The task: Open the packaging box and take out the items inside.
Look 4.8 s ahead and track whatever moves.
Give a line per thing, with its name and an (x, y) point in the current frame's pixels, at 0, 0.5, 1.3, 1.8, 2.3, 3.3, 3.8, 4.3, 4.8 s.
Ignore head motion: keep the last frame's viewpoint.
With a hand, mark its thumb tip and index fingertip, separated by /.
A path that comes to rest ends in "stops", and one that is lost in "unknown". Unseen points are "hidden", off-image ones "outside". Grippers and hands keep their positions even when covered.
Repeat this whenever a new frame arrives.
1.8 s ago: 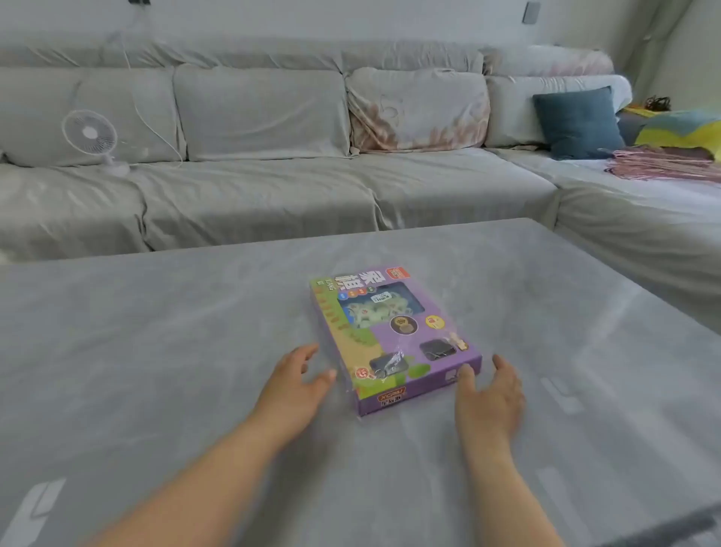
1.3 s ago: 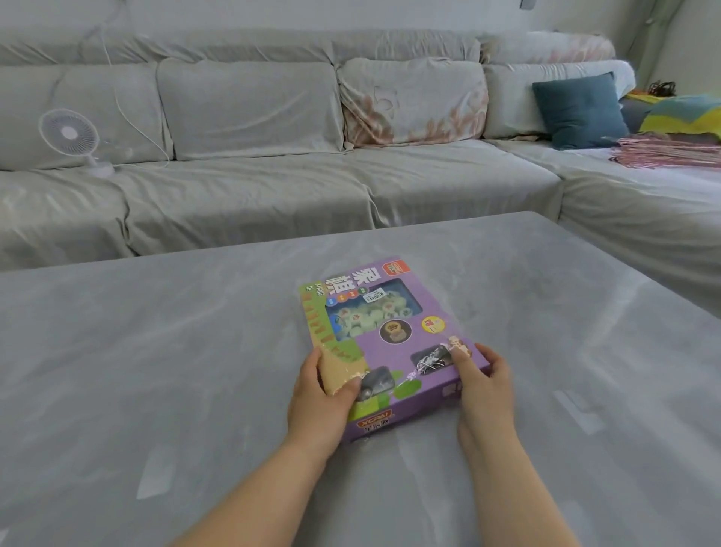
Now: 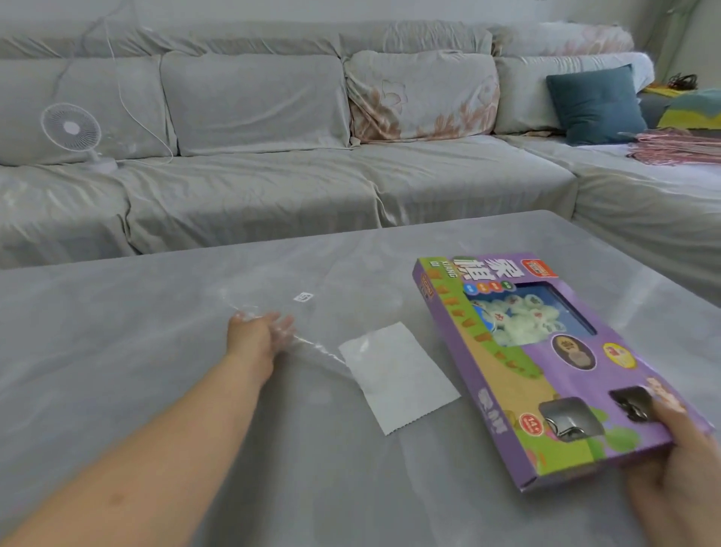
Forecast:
purple cardboard game box: (545, 361) (529, 354) (383, 397) (231, 461) (226, 471) (203, 447) (184, 455) (185, 467) (171, 468)
clear plastic wrapper with white label: (332, 344) (393, 311) (405, 334) stops
blue plastic chess case with clear lid: (527, 316) (508, 312) (355, 354) (205, 435) (192, 449) (167, 429) (146, 437) (151, 450) (151, 450)
left hand: (279, 319)/(255, 300) (380, 272)/(334, 250) (259, 335)/(270, 334) (126, 440)/(124, 449) outside/(279, 489) (249, 521)/(253, 445) (218, 531)/(233, 453) (239, 535)/(248, 477) (288, 489)/(279, 436)
right hand: (651, 387)/(634, 374) (608, 383)/(618, 375) (484, 393)/(489, 380) (333, 471)/(327, 467) (351, 464)/(341, 466) (334, 451)/(322, 463) (294, 444)/(292, 464) (309, 445)/(336, 462) (305, 429)/(292, 419)

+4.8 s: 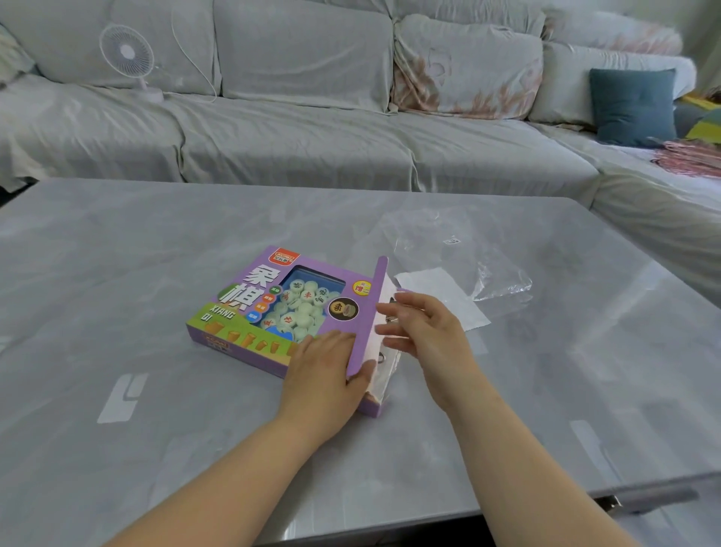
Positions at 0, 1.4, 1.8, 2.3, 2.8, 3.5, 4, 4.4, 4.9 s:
purple cardboard game box: (302, 324) (327, 327) (322, 326) (330, 315) (356, 308) (255, 275) (370, 221) (428, 239) (430, 240)
clear plastic tray with metal puzzles: hidden (431, 369) (440, 377) (445, 368) (456, 365) (421, 365) (448, 373) (436, 362) (435, 368)
blue plastic chess case with clear lid: (300, 305) (318, 312) (422, 361) (430, 353) (445, 349) (402, 352) (430, 358) (422, 349) (420, 354)
white chessboard sheet with red grid: hidden hidden (453, 375) (454, 367) (469, 361) (459, 367) (486, 379) (477, 370) (477, 373)
left hand: (384, 346)/(366, 321) (272, 292)/(243, 271) (263, 290)/(198, 267) (272, 305)/(226, 297) (332, 318)/(328, 320) (219, 286)/(213, 278) (338, 229)/(340, 227) (409, 233)/(386, 230) (384, 238)/(369, 233)
right hand: (396, 312)/(393, 300) (438, 369)/(443, 350) (500, 392)/(503, 367) (501, 392)/(509, 368) (502, 394)/(500, 377) (501, 379)/(501, 355) (534, 393)/(532, 375) (528, 370)/(525, 348) (523, 376)/(520, 356)

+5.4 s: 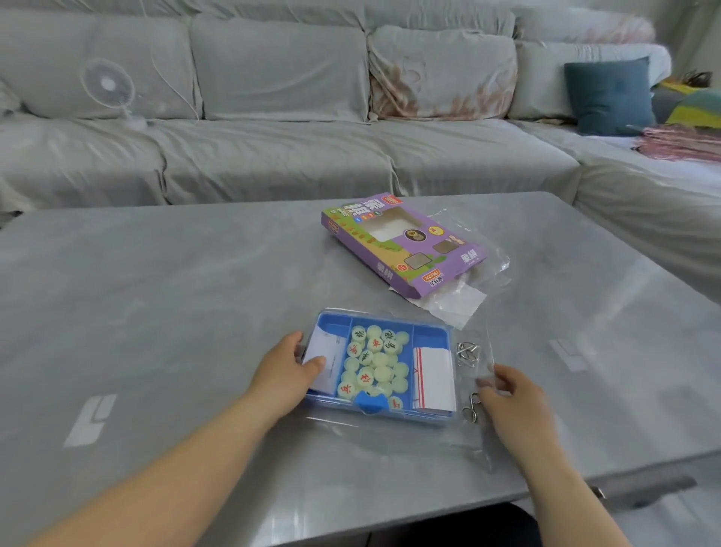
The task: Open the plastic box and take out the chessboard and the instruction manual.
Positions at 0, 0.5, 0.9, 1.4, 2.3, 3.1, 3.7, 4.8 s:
clear plastic tray with metal puzzles: (394, 380) (299, 381) (275, 385) (274, 387) (272, 398) (295, 388) (324, 387) (407, 371)
blue plastic chess case with clear lid: (379, 368) (275, 376) (262, 378) (256, 378) (246, 364) (280, 361) (286, 375) (166, 369)
white chessboard sheet with red grid: (434, 379) (329, 378) (315, 401) hidden hidden (325, 346) (336, 337) (196, 311)
left hand: (321, 349)/(300, 324) (218, 391)/(198, 356) (241, 455)/(199, 358) (230, 420)/(190, 355) (230, 424)/(181, 346) (225, 408)/(190, 349) (179, 358)/(199, 354) (114, 409)/(113, 392)
right hand: (484, 388)/(482, 365) (381, 366)/(380, 336) (270, 353)/(262, 327) (255, 420)/(244, 349) (245, 376)/(230, 352) (278, 460)/(260, 394) (313, 397)/(285, 373) (319, 399)/(336, 362)

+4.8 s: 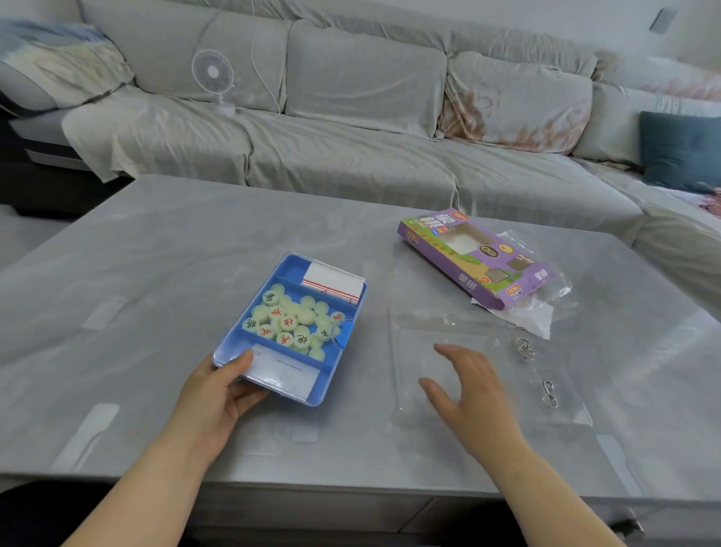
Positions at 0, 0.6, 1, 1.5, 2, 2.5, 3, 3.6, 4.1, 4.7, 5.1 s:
blue plastic chess case with clear lid: (295, 325) (264, 323) (262, 323) (280, 337) (276, 336) (277, 337) (265, 337) stops
white chessboard sheet with red grid: (333, 282) (285, 272) (278, 270) (285, 285) (285, 285) (285, 285) (285, 285) (290, 279) (295, 284) (351, 294) (379, 309)
left hand: (254, 348)/(257, 334) (220, 326)/(214, 319) (216, 329)/(214, 320) (276, 359)/(238, 316) (283, 372)/(254, 326) (247, 335)/(240, 339) (226, 327)/(220, 338) (174, 327)/(152, 307) (172, 340)/(98, 313) (169, 334)/(106, 311) (275, 383)/(271, 344)
right hand: (418, 374)/(428, 348) (300, 323)/(294, 325) (305, 314)/(295, 318) (321, 324)/(313, 328) (315, 328)/(313, 334) (322, 332)/(325, 344) (289, 321)/(313, 294) (300, 290)/(303, 266) (318, 277)/(308, 272) (371, 301)/(363, 307) (404, 318)/(399, 324)

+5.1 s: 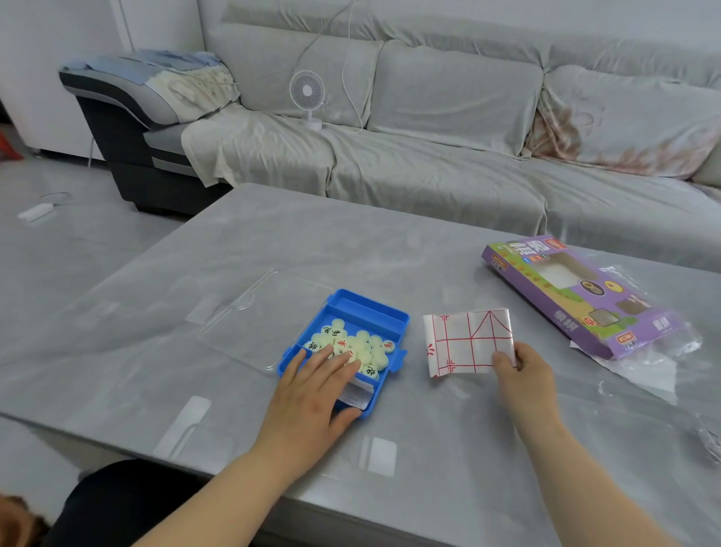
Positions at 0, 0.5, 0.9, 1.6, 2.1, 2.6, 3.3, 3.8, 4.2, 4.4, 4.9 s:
blue plastic chess case with clear lid: (347, 350) (327, 327) (283, 307) stops
white chessboard sheet with red grid: (469, 342) (451, 356) (416, 357) (392, 379) (384, 351) (402, 391) (383, 418) (404, 406) (406, 410) (405, 411) (405, 403)
left hand: (359, 405)/(355, 363) (316, 378)/(310, 389) (288, 351)/(269, 334) (369, 361)/(374, 370) (330, 325)/(340, 331) (392, 315)/(389, 327) (347, 315)/(352, 319) (352, 313)/(354, 328) (357, 313)/(375, 325) (369, 308)/(356, 339) (368, 336)/(353, 344)
right hand: (497, 355)/(489, 361) (477, 361)/(467, 354) (444, 358)/(435, 343) (410, 345)/(398, 343) (448, 353)/(432, 351) (373, 340)/(392, 309) (447, 329)/(436, 328) (442, 332)/(442, 335) (453, 334)/(455, 333) (452, 337)/(447, 333) (460, 337)/(458, 342)

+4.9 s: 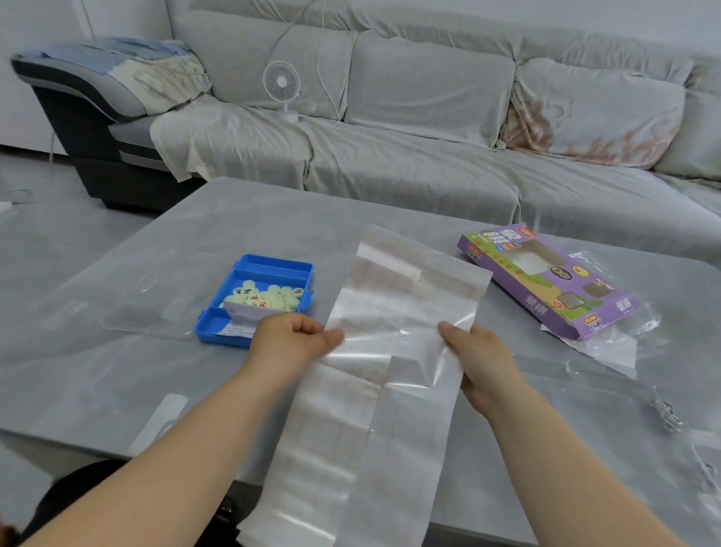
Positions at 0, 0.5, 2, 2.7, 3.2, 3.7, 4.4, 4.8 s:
white chessboard sheet with red grid: (381, 389) (377, 388) (372, 334) (372, 370) (375, 373) (399, 376) (401, 368) (404, 367)
left hand: (344, 326)/(328, 334) (333, 319)/(324, 335) (309, 298)/(308, 288) (343, 367)/(329, 342) (339, 364)/(340, 356) (294, 338)/(294, 350) (394, 324)/(371, 314) (388, 317)/(367, 306)
right hand: (434, 324)/(432, 328) (435, 323)/(434, 332) (461, 355)/(437, 344) (393, 399)/(388, 345) (406, 401)/(392, 349) (405, 385)/(410, 358) (399, 393)/(372, 348) (385, 406)/(357, 377)

